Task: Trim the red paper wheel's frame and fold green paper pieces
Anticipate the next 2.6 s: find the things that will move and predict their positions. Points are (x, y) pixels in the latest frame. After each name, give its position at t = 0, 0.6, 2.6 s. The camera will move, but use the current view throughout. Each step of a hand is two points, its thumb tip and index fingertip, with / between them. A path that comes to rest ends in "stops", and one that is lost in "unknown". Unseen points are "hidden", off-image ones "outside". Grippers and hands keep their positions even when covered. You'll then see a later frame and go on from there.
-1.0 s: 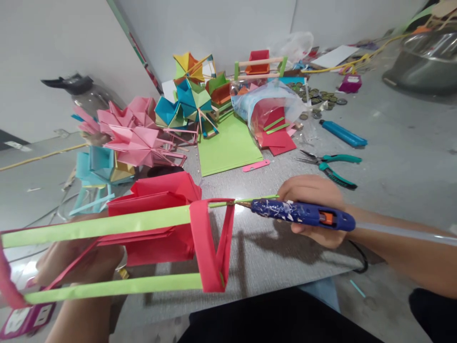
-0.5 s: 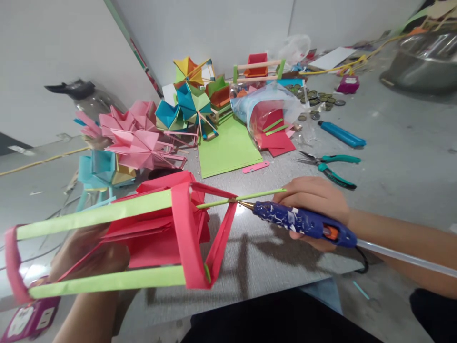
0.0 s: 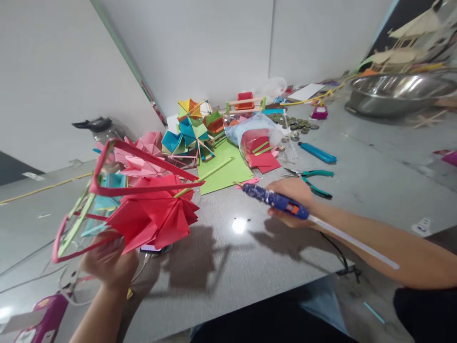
red paper wheel with red and green frame: (143, 208) (153, 213) (197, 217)
dark blue hot glue gun: (277, 201) hidden (422, 178)
left hand: (136, 229)/(119, 240) (134, 235)/(131, 236) (171, 234)/(159, 233)

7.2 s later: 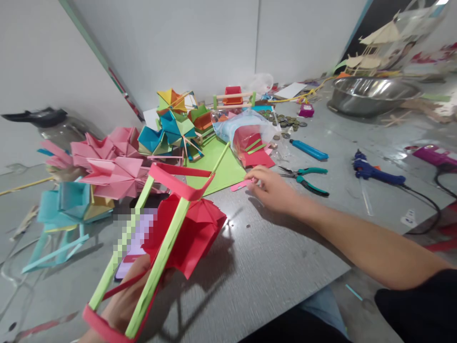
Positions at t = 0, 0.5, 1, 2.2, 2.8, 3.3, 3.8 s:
red paper wheel with red and green frame: hidden (165, 229) hidden hidden (152, 228) (155, 235) (178, 239)
small pink craft knife: (241, 185) (243, 192) (257, 163) (241, 205) (246, 205) (234, 253) (241, 268)
right hand: (247, 184)/(243, 183) (245, 192)/(244, 193) (252, 168)/(256, 173) (237, 210)/(241, 211) (241, 210)/(244, 213) (229, 259)/(225, 264) (228, 276)/(224, 286)

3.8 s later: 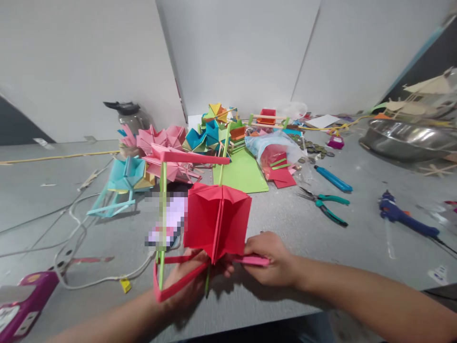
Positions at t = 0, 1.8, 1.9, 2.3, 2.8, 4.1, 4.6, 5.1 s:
red paper wheel with red and green frame: (207, 219) (210, 218) (213, 219) (209, 207) (237, 178) (190, 216) (190, 206) (201, 210)
small pink craft knife: (253, 260) (245, 286) (242, 292) (253, 271) (265, 242) (255, 245) (263, 229) (254, 233)
left hand: (218, 247)/(221, 262) (207, 252)/(208, 264) (211, 254)/(212, 267) (210, 237)/(210, 249) (250, 213)/(245, 222) (233, 237)/(231, 238) (230, 230)/(221, 230) (238, 238)/(232, 238)
right hand: (240, 263)/(235, 271) (237, 278)/(221, 273) (236, 284)/(222, 282) (247, 271)/(244, 276) (245, 259)/(245, 247) (242, 253)/(248, 252) (261, 230)/(261, 233) (259, 227)/(249, 231)

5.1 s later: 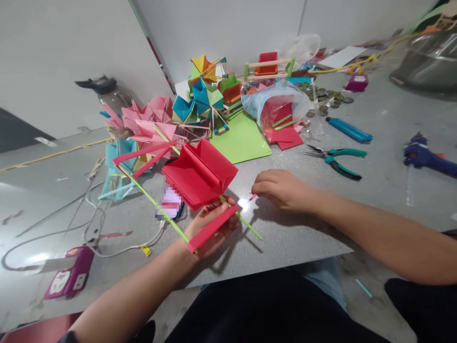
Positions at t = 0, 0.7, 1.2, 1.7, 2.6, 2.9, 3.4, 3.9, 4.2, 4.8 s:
red paper wheel with red and green frame: (191, 181) (192, 186) (192, 187) (193, 188) (178, 185) (179, 186) (180, 185) (179, 185) (174, 184) (183, 182)
small pink craft knife: (253, 197) (247, 208) (246, 209) (250, 204) (271, 163) (252, 185) (264, 170) stops
blue utility knife: (349, 131) (349, 131) (349, 131) (349, 131) (349, 131) (349, 131) (349, 131) (349, 118) (391, 64) (266, 189)
left hand: (234, 203)/(228, 204) (234, 207)/(228, 211) (237, 208)/(232, 210) (239, 209)/(232, 207) (222, 201)/(221, 200) (225, 200)/(221, 200) (225, 203)/(221, 201) (224, 202)/(221, 201) (221, 199)/(220, 200) (226, 197)/(223, 198)
right hand: (259, 192)/(250, 197) (259, 196)/(248, 203) (258, 197)/(248, 206) (257, 196)/(248, 205) (288, 155)/(275, 165) (261, 175)/(254, 183) (281, 149)/(283, 153) (330, 119)/(335, 122) (376, 74)/(364, 87) (260, 202)/(276, 188)

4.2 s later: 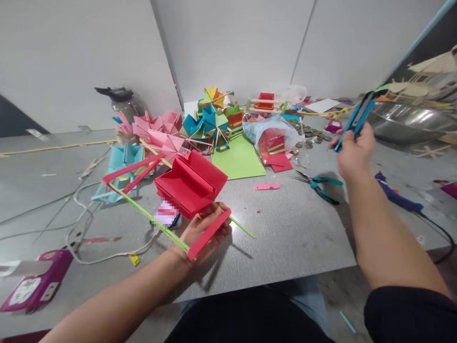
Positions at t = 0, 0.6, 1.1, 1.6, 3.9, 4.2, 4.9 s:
red paper wheel with red and green frame: (183, 191) (190, 190) (193, 191) (197, 193) (194, 205) stops
blue utility knife: (355, 121) (260, 203) (256, 203) (254, 205) (256, 218) (259, 213) (261, 213)
right hand: (346, 125)/(339, 132) (255, 216)/(270, 205) (257, 204)/(253, 200) (260, 202)/(252, 203) (245, 215)/(259, 209) (246, 209)/(261, 206) (250, 208)/(264, 205)

